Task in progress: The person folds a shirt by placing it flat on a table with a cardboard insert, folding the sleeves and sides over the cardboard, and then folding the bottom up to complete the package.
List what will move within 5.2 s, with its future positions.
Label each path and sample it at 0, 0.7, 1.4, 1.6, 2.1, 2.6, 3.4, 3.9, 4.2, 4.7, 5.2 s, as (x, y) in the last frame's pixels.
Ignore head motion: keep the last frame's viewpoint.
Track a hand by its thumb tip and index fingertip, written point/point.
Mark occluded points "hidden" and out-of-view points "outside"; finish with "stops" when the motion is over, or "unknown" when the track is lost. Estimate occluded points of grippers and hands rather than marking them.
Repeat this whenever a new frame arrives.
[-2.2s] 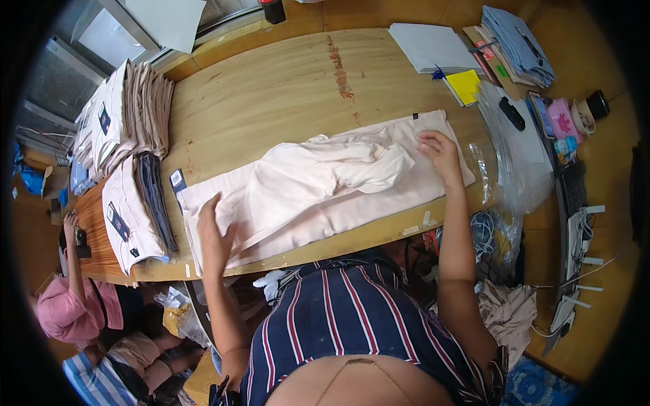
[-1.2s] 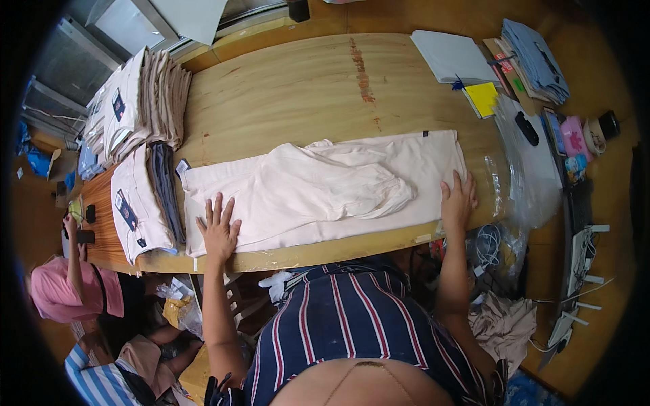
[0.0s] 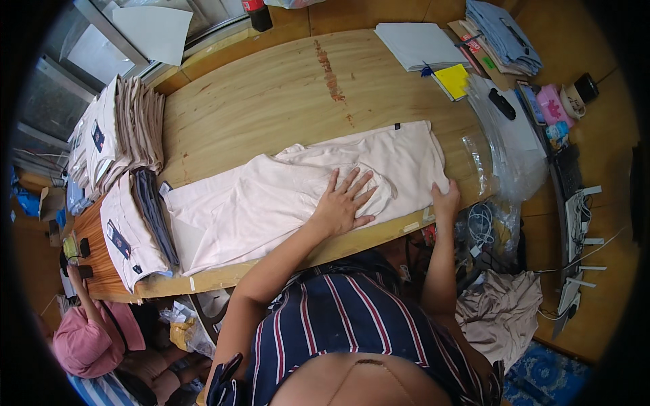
pale pink long-sleeved shirt: (305, 195) (279, 201) (268, 206) (264, 207) (297, 205) (318, 193) (312, 192) (288, 158) (282, 149) (299, 188) (296, 186)
left hand: (371, 214)/(374, 183) (321, 176)/(306, 143) (379, 210)/(373, 195) (373, 199)/(361, 188) (259, 247)/(251, 244) (262, 192)/(257, 194) (261, 179)/(244, 189) (226, 147)/(203, 144) (238, 198)/(237, 190) (267, 227)/(265, 218) (293, 201)/(296, 192)
right hand: (435, 182)/(448, 176) (360, 235)/(355, 229) (393, 152)/(367, 146) (388, 148)/(377, 136) (267, 158)/(267, 152) (296, 131)/(294, 132) (315, 119)/(320, 115) (313, 78)/(315, 73) (367, 148)/(356, 133) (341, 193)/(341, 177) (295, 180)/(296, 141)

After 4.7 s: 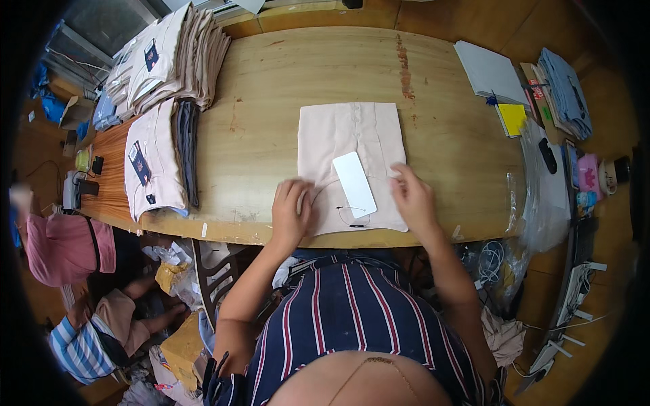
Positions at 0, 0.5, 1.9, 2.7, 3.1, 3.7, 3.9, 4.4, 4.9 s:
pale pink long-sleeved shirt: (351, 167) (350, 164) (353, 168) (336, 178) (272, 208) (154, 156) (163, 148) hidden hidden
left hand: (307, 195)/(308, 186) (342, 178)/(347, 170) (315, 243)/(313, 239) (306, 222)/(287, 195) (232, 235)/(231, 208) (136, 201)/(130, 188) (145, 135)/(134, 118) (185, 84)/(182, 65) (486, 252)/(520, 240)
right hand: (390, 185)/(394, 170) (354, 158)/(362, 121) (403, 192)/(405, 180) (376, 209)/(392, 188) (313, 220)/(322, 200) (168, 162)/(177, 138) (173, 157)/(191, 135) (433, 395)/(439, 395) outside

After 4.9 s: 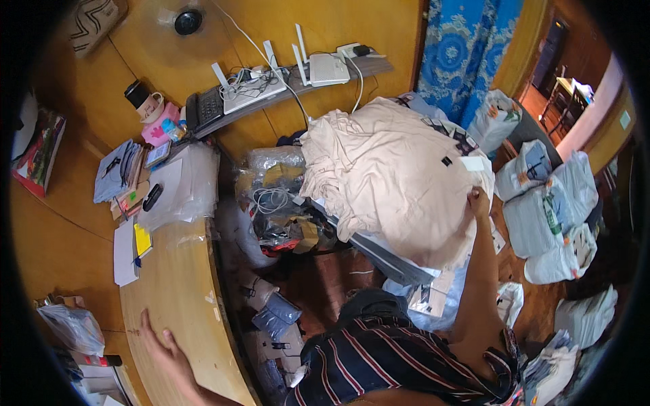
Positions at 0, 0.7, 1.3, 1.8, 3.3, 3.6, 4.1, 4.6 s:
pale pink long-sleeved shirt: (401, 178) (408, 254) (260, 329) (281, 220) (200, 353) (195, 353) (186, 353) (187, 362)
left hand: (165, 329)/(145, 310) (343, 221)/(342, 208) (202, 388)/(187, 386) (214, 383)/(207, 379) outside (214, 401)/(208, 403) outside outside
right hand: (471, 192)/(473, 186) (480, 264)/(494, 231) (309, 184)/(292, 183) (259, 122)/(252, 122) (210, 396)/(211, 399) (198, 397)/(196, 398) (193, 392)/(186, 392) (191, 398)/(187, 395)

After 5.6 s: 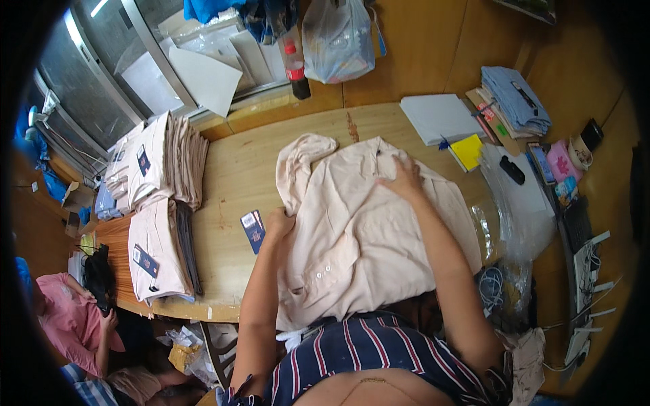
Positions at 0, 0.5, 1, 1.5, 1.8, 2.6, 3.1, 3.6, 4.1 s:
pale pink long-sleeved shirt: (366, 228) (307, 199) (296, 116) (280, 108) (285, 60) (335, 208) (351, 223) (346, 224) (347, 227)
left hand: (294, 210)/(284, 207) (104, 161)/(111, 155) unknown
right hand: (384, 179)/(398, 162) (518, 82)/(504, 75) unknown

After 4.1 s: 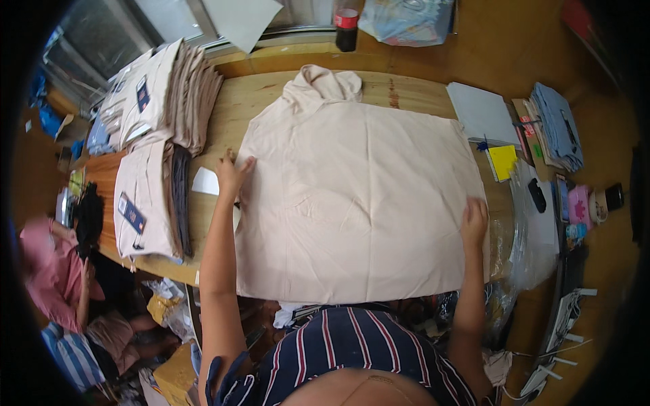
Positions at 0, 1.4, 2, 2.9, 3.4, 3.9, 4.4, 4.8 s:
pale pink long-sleeved shirt: (355, 198) (358, 196) (360, 182) (364, 201) (357, 197) stops
grey cardboard insert sheet: (482, 115) (482, 115) (482, 115) (482, 115) (485, 119) (463, 91) (340, 205) (290, 210)
left hand: (250, 162)/(231, 152) (268, 102)/(263, 99) (275, 144)/(265, 128) (343, 274)/(339, 251) (336, 269)/(334, 247) (349, 259)/(332, 234) (287, 239)/(274, 225) (239, 246)/(223, 234)
right hand: (467, 208)/(469, 199) (471, 115)/(476, 108) (436, 123)/(441, 110) (483, 137)/(489, 124) (475, 144)/(474, 130) (488, 117)/(481, 106) (410, 184)/(411, 165) (336, 191)/(337, 172)

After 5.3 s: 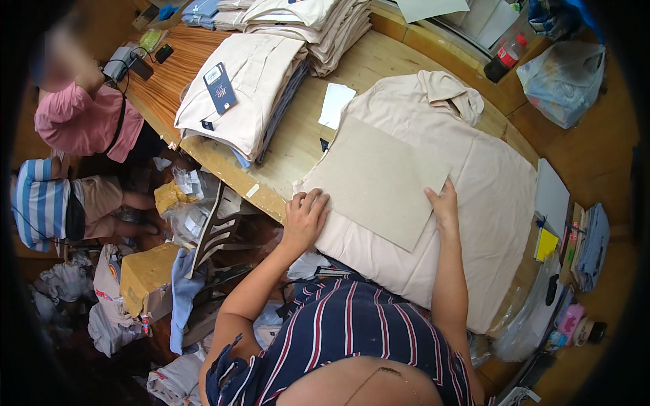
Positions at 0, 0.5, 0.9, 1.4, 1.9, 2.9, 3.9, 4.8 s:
pale pink long-sleeved shirt: (432, 203) (432, 203) (432, 203) (423, 201) (419, 225) (412, 219) (420, 226) (437, 227)
grey cardboard insert sheet: (379, 183) (378, 181) (375, 185) (372, 204) stops
left hand: (326, 211)/(326, 196) (323, 211)/(326, 195) (330, 162)/(330, 154) (401, 83)/(391, 74) (323, 209)/(346, 176) (333, 220)/(336, 177) (361, 156)/(365, 137) (384, 169)/(389, 144)
right hand: (426, 189)/(435, 174) (423, 188)/(434, 174) (517, 179)/(522, 169) (534, 187)/(532, 182) (511, 279)/(515, 275) (496, 121)/(489, 110) (486, 227)/(490, 226) (486, 219)/(497, 216)

